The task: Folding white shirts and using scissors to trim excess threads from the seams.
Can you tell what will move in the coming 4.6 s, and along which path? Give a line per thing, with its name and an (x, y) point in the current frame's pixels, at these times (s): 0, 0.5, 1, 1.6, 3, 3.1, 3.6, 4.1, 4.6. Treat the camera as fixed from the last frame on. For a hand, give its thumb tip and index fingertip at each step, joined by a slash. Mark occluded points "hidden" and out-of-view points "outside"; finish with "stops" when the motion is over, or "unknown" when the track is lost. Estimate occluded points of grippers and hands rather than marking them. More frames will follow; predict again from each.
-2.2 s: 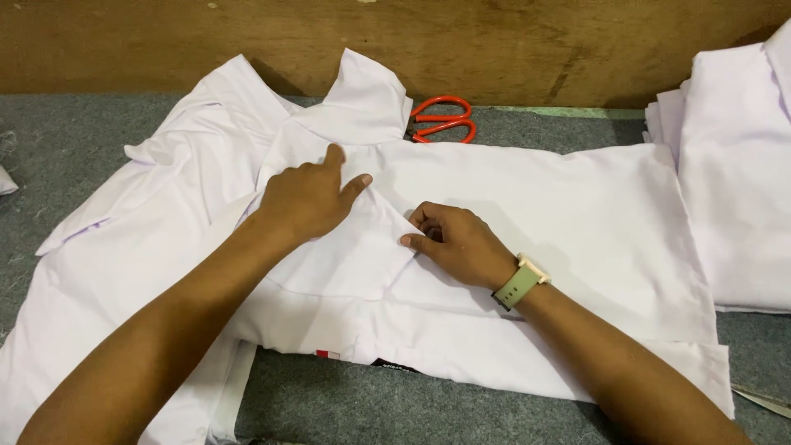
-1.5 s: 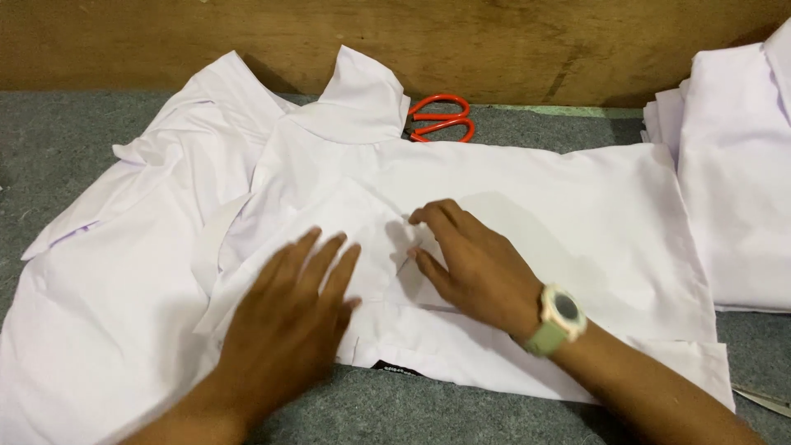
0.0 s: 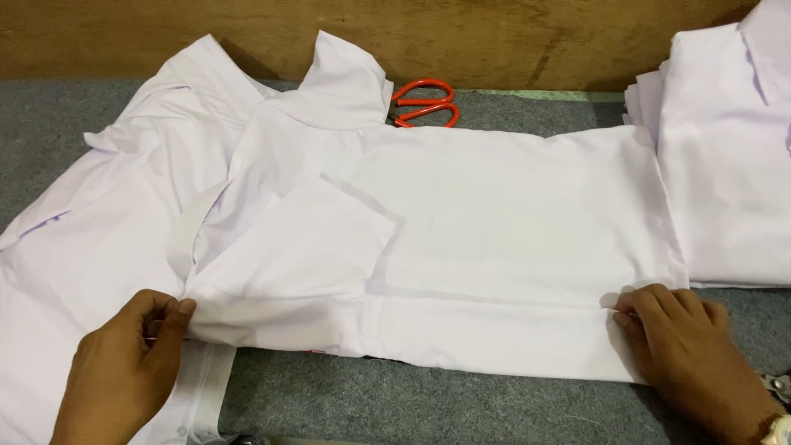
left hand: (189, 305)/(182, 328) (199, 317)/(176, 292) (382, 338)/(387, 272) (247, 282)/(222, 265) (401, 340)/(397, 267) (356, 328)/(342, 262) (284, 311)/(256, 258) (299, 192)/(278, 147) (285, 109)/(272, 106)
right hand: (617, 328)/(619, 313) (624, 342)/(627, 298) (571, 377)/(578, 309) (619, 348)/(619, 319) (473, 387)/(482, 311) (510, 379)/(519, 305) (597, 368)/(614, 302) (624, 304)/(630, 248) (613, 147)/(602, 150)

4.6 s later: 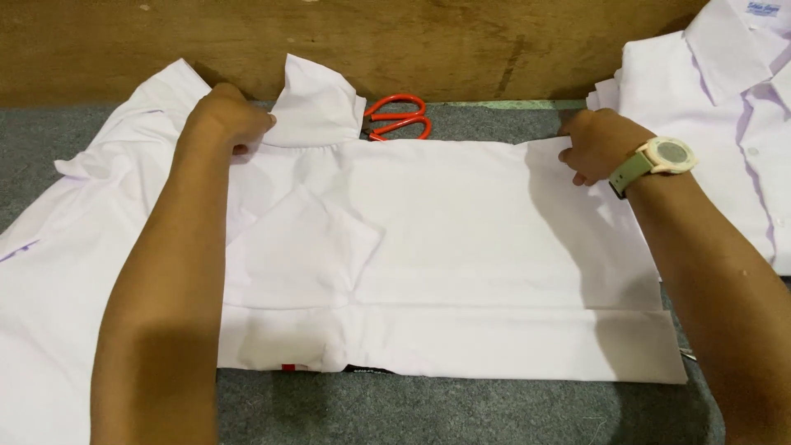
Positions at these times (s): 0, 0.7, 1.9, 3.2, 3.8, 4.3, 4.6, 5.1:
white short-sleeved button-up shirt: (414, 257) (408, 272) (412, 277) (408, 273) (412, 279) (410, 272) (412, 276) (414, 278)
left hand: (258, 129)/(245, 126) (228, 185)/(203, 205) (184, 246)/(244, 246) (211, 205)/(231, 207) (229, 176)/(231, 168) (247, 220)/(238, 177) (285, 309)/(300, 305) (215, 160)/(211, 162)
right hand: (576, 152)/(568, 155) (622, 200)/(627, 187) (599, 253)/(604, 208) (337, 293)/(321, 267) (413, 190)/(421, 186) (414, 206)/(427, 171) (429, 237)/(422, 207) (359, 220)/(348, 196)

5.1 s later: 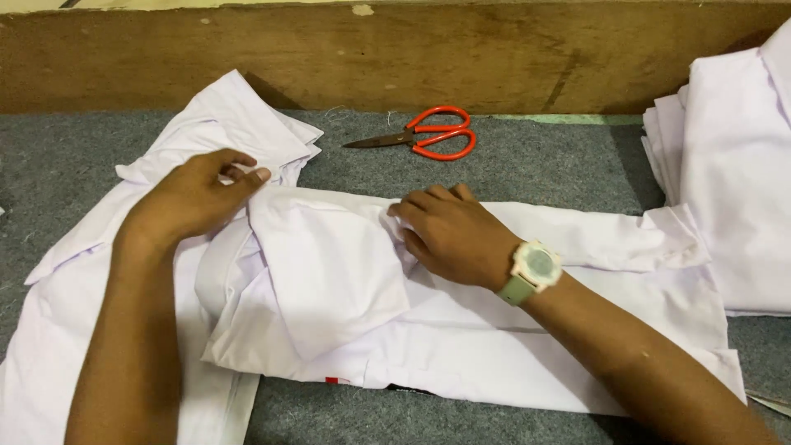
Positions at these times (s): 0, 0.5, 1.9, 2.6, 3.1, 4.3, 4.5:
white short-sleeved button-up shirt: (457, 300) (459, 302) (452, 289) (438, 294) stops
left hand: (269, 177)/(263, 177) (286, 221)/(278, 181) (268, 168)/(269, 178) (280, 193)/(269, 196) (279, 192)/(275, 193) (278, 194)/(284, 180) (274, 195)/(259, 203)
right hand: (404, 239)/(394, 214) (353, 276)/(352, 224) (414, 193)/(424, 188) (525, 197)/(557, 206) (629, 181)/(688, 189) (713, 224)/(708, 209) (660, 207)/(659, 184)

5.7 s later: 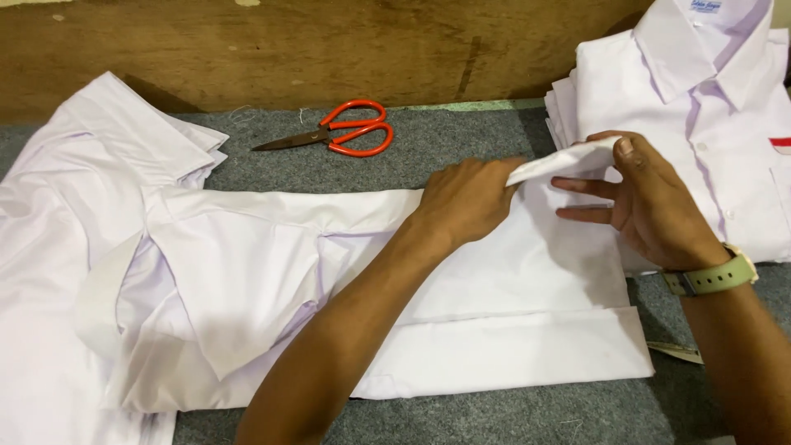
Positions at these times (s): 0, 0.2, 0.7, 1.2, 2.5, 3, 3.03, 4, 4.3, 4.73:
white short-sleeved button-up shirt: (377, 293) (376, 290) (372, 293) (376, 295) (376, 295) (372, 292) (372, 292) (372, 284) (377, 290) (404, 242)
left hand: (507, 185)/(519, 181) (520, 202)/(549, 169) (511, 176)/(491, 172) (441, 233)/(429, 164) (171, 226)/(157, 199) (151, 222)/(149, 208) (148, 221)/(147, 208) (133, 223)/(131, 204) (154, 200)/(155, 206) (204, 96)/(182, 77)
right hand: (621, 140)/(593, 144) (620, 129)/(585, 147) (603, 176)/(597, 154) (568, 213)/(551, 177) (454, 270)/(463, 211) (540, 189)/(541, 163) (539, 190)/(540, 179) (595, 164)/(608, 169) (595, 168)/(595, 156) (621, 166)/(627, 153)

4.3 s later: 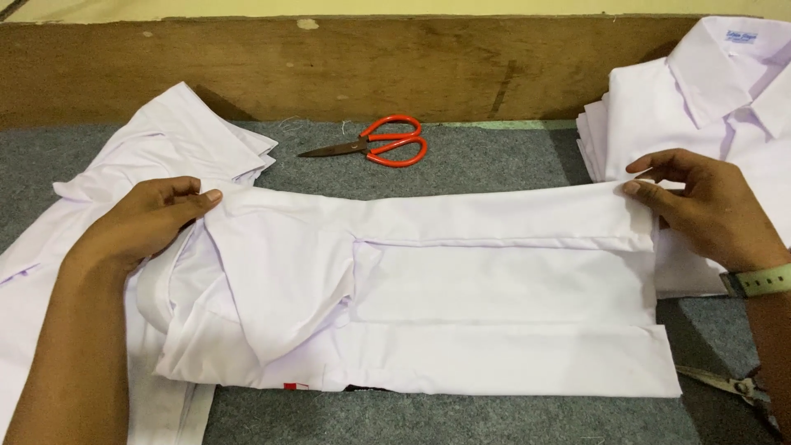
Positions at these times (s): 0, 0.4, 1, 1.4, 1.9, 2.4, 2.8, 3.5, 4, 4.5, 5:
white short-sleeved button-up shirt: (408, 290) (436, 248) (433, 251) (435, 251) (426, 302) (386, 324) (382, 287) (372, 245) (366, 248) (369, 255) (368, 255)
left hand: (217, 192)/(216, 199) (266, 105)/(249, 88) (651, 385)/(669, 376) (682, 360)/(670, 370) unknown
right hand: (628, 188)/(628, 177) (655, 187)/(661, 176) (648, 177)/(654, 164) (649, 187)/(654, 175) (708, 390)/(695, 365) outside/(615, 443) (455, 179)/(450, 176) (430, 141)/(448, 124) (474, 294)/(486, 305) (472, 309)/(494, 311) (472, 312)/(485, 310)

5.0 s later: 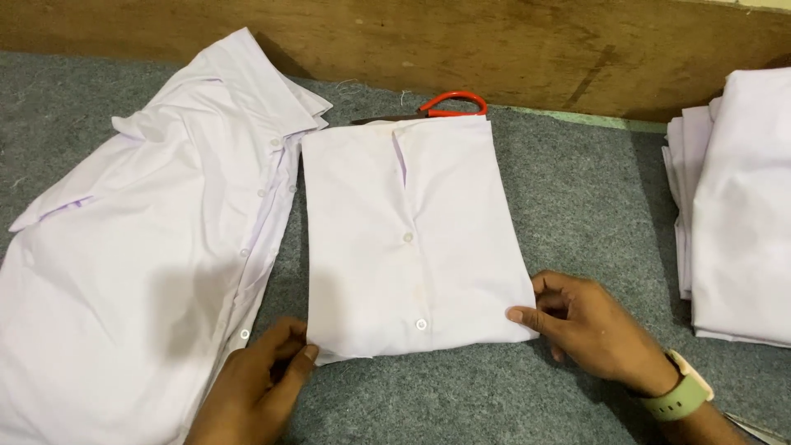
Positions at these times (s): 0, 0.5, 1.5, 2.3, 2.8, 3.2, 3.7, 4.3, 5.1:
left hand: (318, 351)/(319, 359) (320, 361)/(320, 359) (369, 142)/(368, 127) (391, 123)/(393, 121) (389, 94)/(375, 69) (463, 383)/(476, 301) (429, 387)/(460, 343) (368, 168)/(345, 124) (357, 140)/(346, 141)
right hand: (512, 315)/(526, 316) (512, 317)/(529, 319) (418, 144)/(412, 126) (406, 144)/(410, 133) (409, 116)/(413, 109) (360, 162)/(357, 123) (359, 172)/(352, 129) (380, 151)/(372, 119) (425, 126)/(437, 132)

